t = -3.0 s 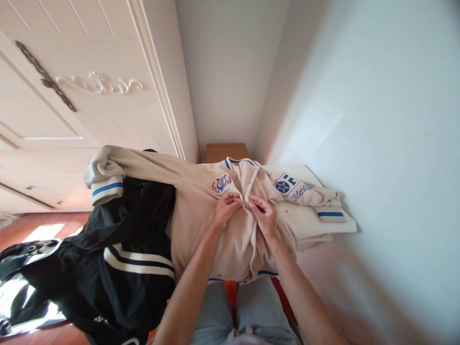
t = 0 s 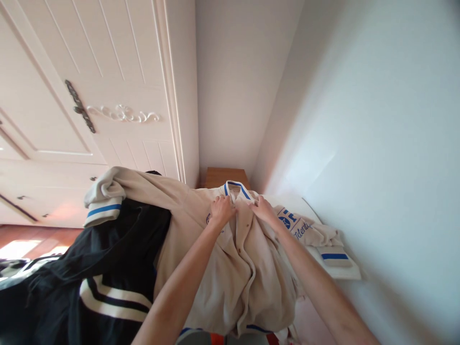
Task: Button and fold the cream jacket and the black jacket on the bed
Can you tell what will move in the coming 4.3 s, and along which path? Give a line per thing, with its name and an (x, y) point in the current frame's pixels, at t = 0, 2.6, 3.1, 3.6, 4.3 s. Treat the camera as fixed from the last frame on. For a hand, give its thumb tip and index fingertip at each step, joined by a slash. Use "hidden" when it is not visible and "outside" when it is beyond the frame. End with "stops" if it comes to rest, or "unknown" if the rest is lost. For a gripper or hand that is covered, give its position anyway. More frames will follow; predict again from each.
cream jacket with blue trim: (239, 247) (238, 242) (238, 252) (240, 254) (241, 259)
left hand: (235, 210)/(229, 203) (90, 185)/(86, 192) outside (86, 154)/(75, 154) (217, 198)/(212, 192)
right hand: (249, 206)/(252, 200) (322, 234)/(327, 233) unknown

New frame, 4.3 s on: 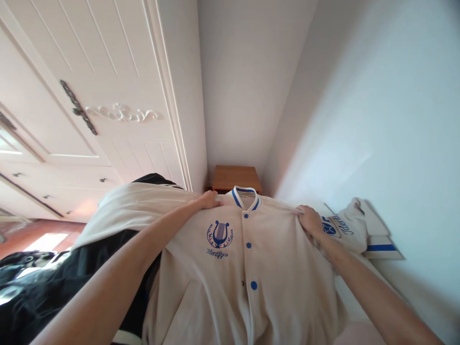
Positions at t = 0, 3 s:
right hand: (297, 211)/(295, 211) outside

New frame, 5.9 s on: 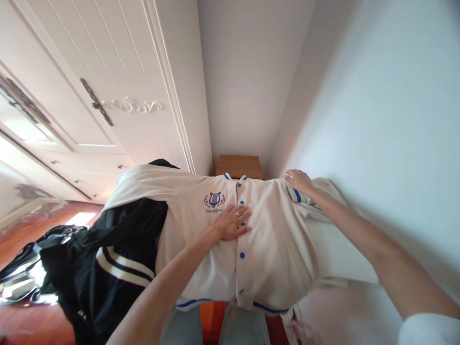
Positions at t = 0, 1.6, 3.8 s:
cream jacket with blue trim: (241, 233) (240, 264) (231, 263)
left hand: (250, 228)/(253, 213) outside outside/(172, 336)
right hand: (284, 177)/(285, 176) outside/(321, 343) (218, 235)/(217, 223)

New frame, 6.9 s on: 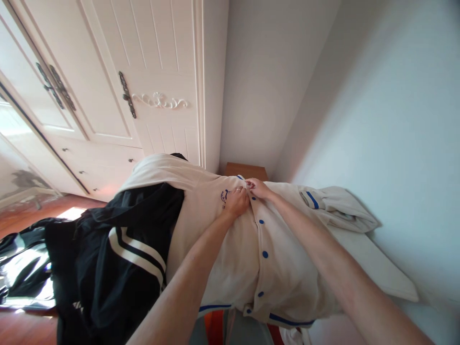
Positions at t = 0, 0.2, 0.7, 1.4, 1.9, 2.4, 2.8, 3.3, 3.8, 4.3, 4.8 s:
cream jacket with blue trim: (257, 231) (258, 231) (258, 232) (255, 231) (251, 228) (249, 228) (249, 229) (253, 230) stops
left hand: (247, 196)/(248, 196) (248, 197)/(250, 197) (247, 199)/(249, 199) (245, 198)/(247, 194) (263, 225)/(249, 227) (253, 226)/(251, 227) (255, 238)/(260, 224) (270, 268)/(265, 241) (265, 262)/(268, 241) (265, 263)/(265, 241) (257, 250)/(259, 234)
right hand: (252, 189)/(244, 185) (251, 193)/(249, 195) (251, 187)/(248, 189) (248, 186)/(244, 186) (247, 185)/(243, 183) (249, 182)/(246, 176) (247, 182)/(241, 179) (257, 224)/(251, 209) (326, 250)/(319, 235) (307, 287)/(303, 257) (321, 280)/(313, 251)

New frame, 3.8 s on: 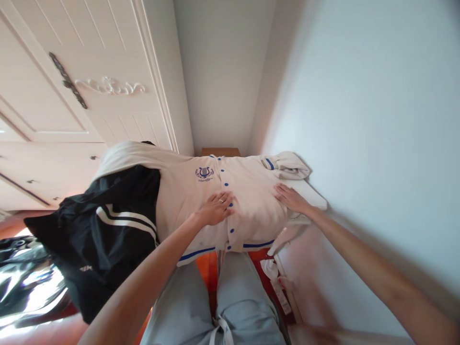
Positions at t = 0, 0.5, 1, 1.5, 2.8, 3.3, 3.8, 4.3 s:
left hand: (233, 210)/(235, 197) (232, 210)/(233, 197) (224, 201)/(226, 192) (186, 209)/(185, 197) (219, 190)/(217, 184) (221, 198)/(215, 187) (224, 216)/(217, 204) (181, 257)/(167, 250)
right hand: (276, 195)/(273, 187) (262, 218)/(260, 202) (268, 210)/(265, 195) (201, 206)/(201, 195) (207, 174)/(207, 166) (202, 167)/(205, 160) (188, 182)/(189, 173) (185, 216)/(183, 202)

